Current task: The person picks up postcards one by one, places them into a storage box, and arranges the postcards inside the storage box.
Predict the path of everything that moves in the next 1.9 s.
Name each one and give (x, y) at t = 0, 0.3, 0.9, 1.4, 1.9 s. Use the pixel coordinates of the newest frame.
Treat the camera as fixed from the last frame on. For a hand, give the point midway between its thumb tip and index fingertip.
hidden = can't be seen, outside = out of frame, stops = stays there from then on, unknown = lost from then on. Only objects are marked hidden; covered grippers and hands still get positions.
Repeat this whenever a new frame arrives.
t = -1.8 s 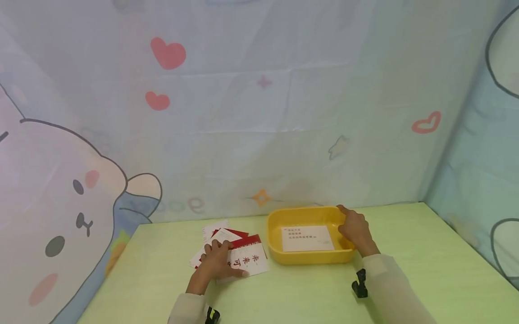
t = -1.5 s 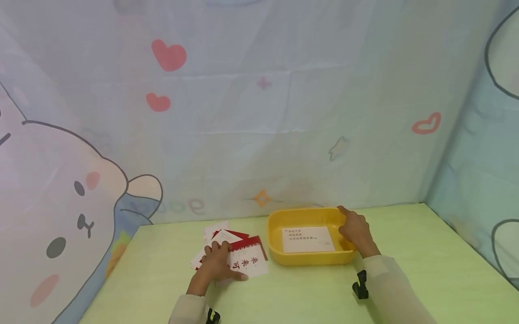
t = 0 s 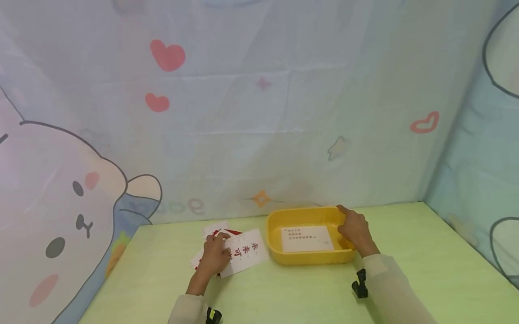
white postcard with large red characters: (242, 252) (239, 252) (233, 238) (237, 224) (245, 217)
left hand: (239, 237) (234, 236) (230, 228) (232, 219) (240, 211)

